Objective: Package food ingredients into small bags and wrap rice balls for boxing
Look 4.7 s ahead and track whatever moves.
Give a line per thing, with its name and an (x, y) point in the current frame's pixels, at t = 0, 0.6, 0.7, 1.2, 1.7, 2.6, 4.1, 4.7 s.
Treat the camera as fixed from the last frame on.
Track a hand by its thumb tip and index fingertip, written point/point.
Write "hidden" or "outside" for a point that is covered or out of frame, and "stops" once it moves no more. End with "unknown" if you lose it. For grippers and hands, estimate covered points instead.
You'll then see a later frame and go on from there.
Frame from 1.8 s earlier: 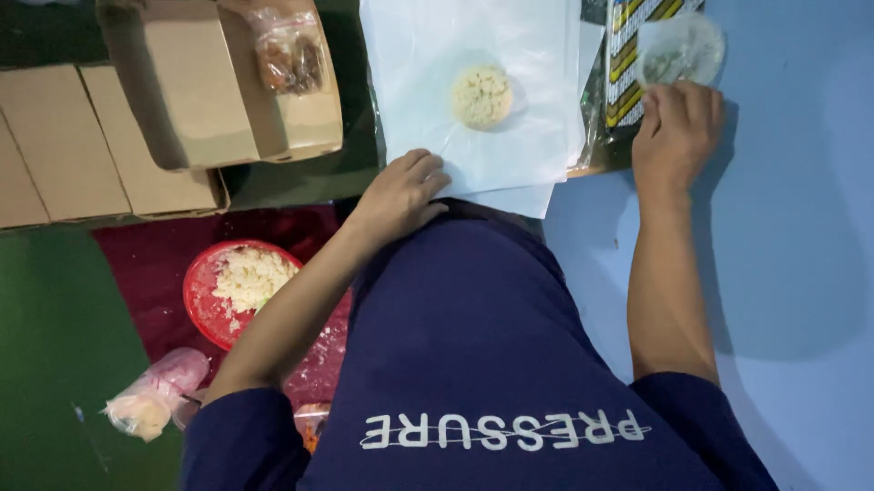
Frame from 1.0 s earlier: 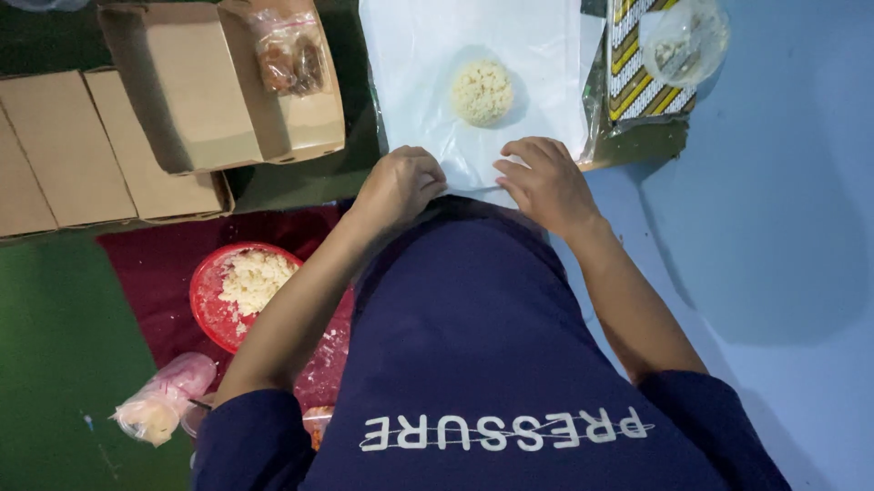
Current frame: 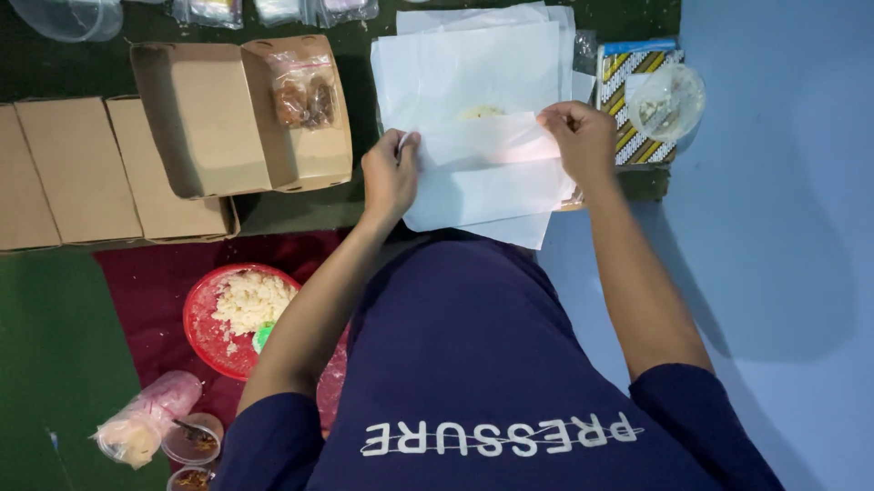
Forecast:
rice ball with white wrapping paper: (478, 115) (480, 119) (481, 118) (483, 117) (484, 113) (481, 112) (465, 144) (484, 146)
left hand: (413, 138)/(416, 149) (492, 181)/(471, 125) (487, 182)/(467, 125) (442, 125)/(431, 90) (402, 51)/(415, 41) (420, 99)/(440, 77) (444, 176)/(439, 167) (483, 174)/(459, 114)
right hand: (540, 118)/(541, 114) (484, 175)/(513, 118) (482, 177)/(516, 117) (490, 178)/(533, 112) (516, 158)/(549, 109) (511, 80)/(504, 22) (477, 175)/(471, 144) (474, 179)/(508, 118)

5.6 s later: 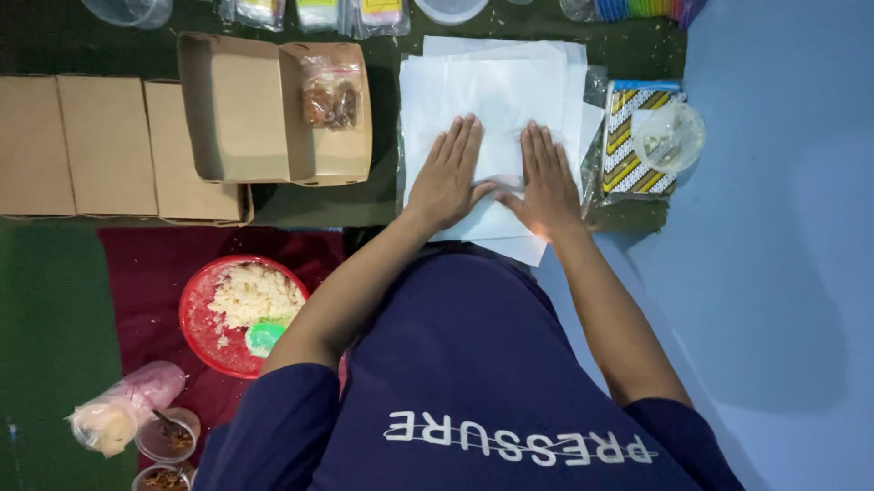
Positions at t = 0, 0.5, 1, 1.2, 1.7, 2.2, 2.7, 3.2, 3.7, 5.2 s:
left hand: (498, 188)/(478, 127) (495, 191)/(469, 123) (488, 199)/(462, 134) (483, 201)/(460, 132) (481, 189)/(459, 125) (487, 192)/(464, 129) (487, 200)/(454, 129) (490, 200)/(462, 131) (484, 199)/(450, 133) (510, 181)/(485, 141)
right hand: (491, 199)/(523, 132) (488, 202)/(525, 131) (482, 199)/(526, 130) (479, 197)/(521, 131) (486, 187)/(524, 123) (488, 192)/(524, 128) (487, 201)/(529, 137) (494, 206)/(534, 134) (495, 202)/(530, 129) (503, 212)/(520, 196)

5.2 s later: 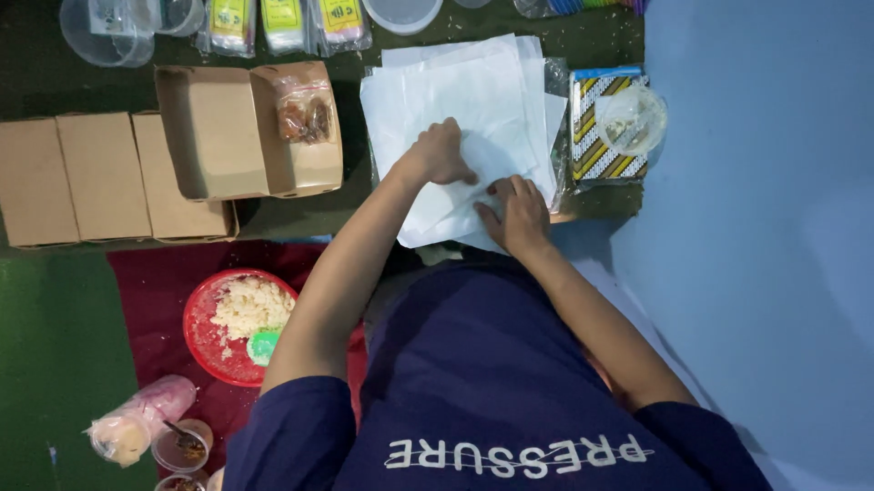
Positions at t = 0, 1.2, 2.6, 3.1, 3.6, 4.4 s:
rice ball with white wrapping paper: (475, 166) (421, 144) (444, 184) (430, 189) (447, 155) (456, 156)
left hand: (479, 179)/(452, 142) (428, 143)/(419, 138) (418, 168)/(424, 183) (421, 173)/(415, 168) (449, 226)/(429, 181) (448, 228)/(443, 218)
right hand: (476, 209)/(492, 192) (440, 180)/(440, 163) (457, 159)/(453, 150) (433, 161)/(437, 153) (459, 120)/(470, 119) (464, 130)/(470, 119)

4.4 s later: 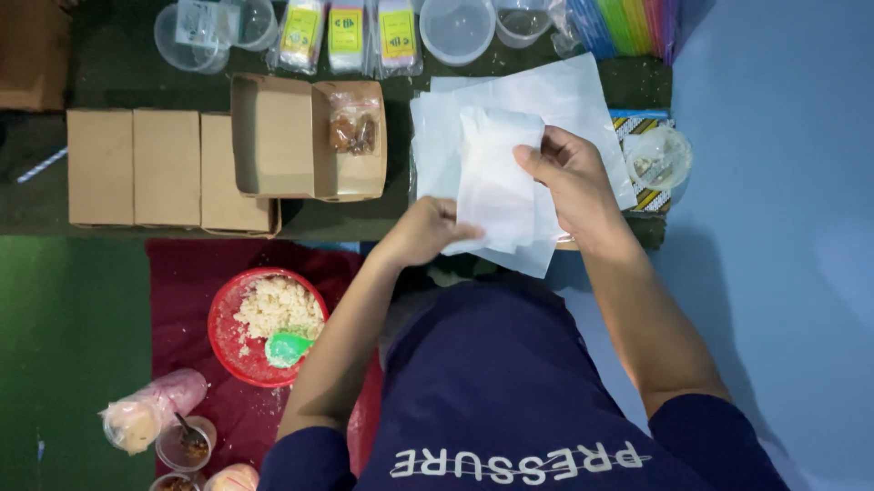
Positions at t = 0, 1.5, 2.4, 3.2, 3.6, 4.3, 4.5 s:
rice ball with white wrapping paper: (498, 172) (464, 190) (364, 166) (351, 167) (350, 161) (367, 167) (453, 179)
brown cardboard meal box: (310, 138) (310, 138) (310, 138) (310, 138) (310, 138) (326, 132) (421, 142)
small plastic bag of brown food: (354, 128) (354, 128) (354, 128) (354, 128) (354, 128) (364, 112) (452, 124)
white paper sheet: (557, 115) (557, 115) (529, 147) (500, 161) (530, 157) stops
left hand: (483, 238)/(479, 229) (458, 194)/(439, 177) (366, 157)/(344, 149) (438, 216)/(430, 188) (371, 178)/(352, 162) (253, 176)/(254, 165) (344, 177)/(340, 161)
right hand: (511, 147)/(516, 138) (473, 194)/(475, 177) (490, 193)/(495, 174) (473, 226)/(482, 194) (427, 203)/(430, 171) (419, 167)/(409, 160) (506, 182)/(500, 164)

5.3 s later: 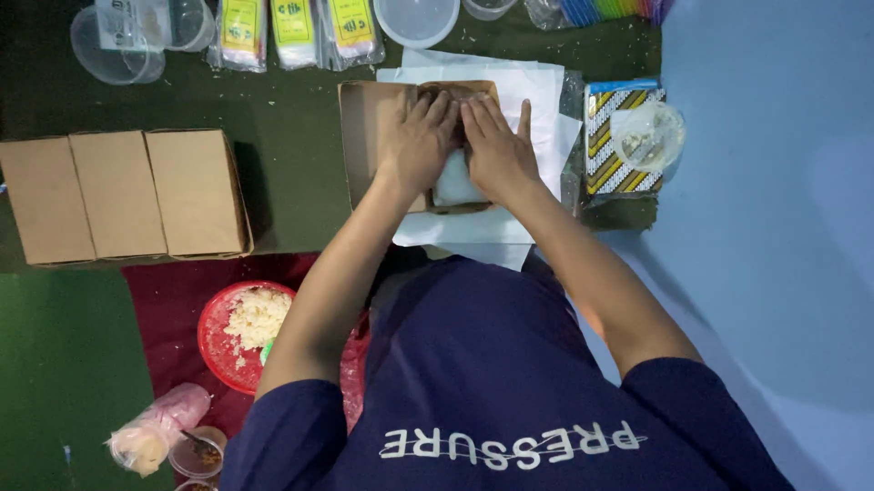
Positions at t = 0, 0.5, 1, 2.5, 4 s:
brown cardboard meal box: (423, 146) (423, 146) (419, 147) (440, 133) (15, 218)
left hand: (452, 138)/(457, 104) (450, 203)/(451, 167) (363, 203)/(334, 179) (487, 193)/(414, 137) (117, 205)/(21, 186)
right hand: (474, 141)/(464, 105) (470, 192)/(468, 168) (495, 191)/(498, 167) (485, 160)/(478, 167) (392, 200)/(392, 163)

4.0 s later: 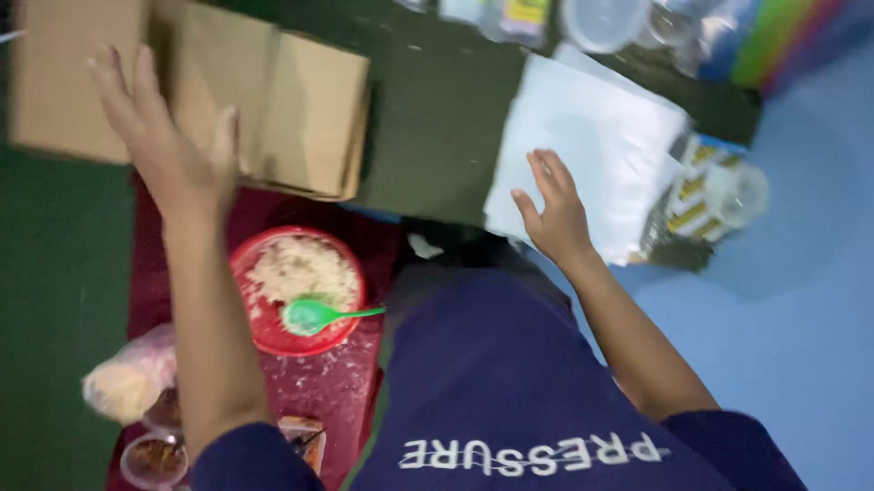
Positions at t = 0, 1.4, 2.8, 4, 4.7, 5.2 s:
brown cardboard meal box: hidden hidden outside (540, 140) (426, 107) (429, 106)
left hand: (232, 110)/(145, 53) (363, 153)/(331, 121) outside (450, 188)/(466, 174) (433, 185)/(436, 166) (460, 175)/(463, 176)
right hand: (516, 192)/(530, 156) (484, 93)/(499, 24) (214, 18)/outside (599, 146)/(592, 127) (486, 212)/(498, 170) (488, 182)/(492, 180)

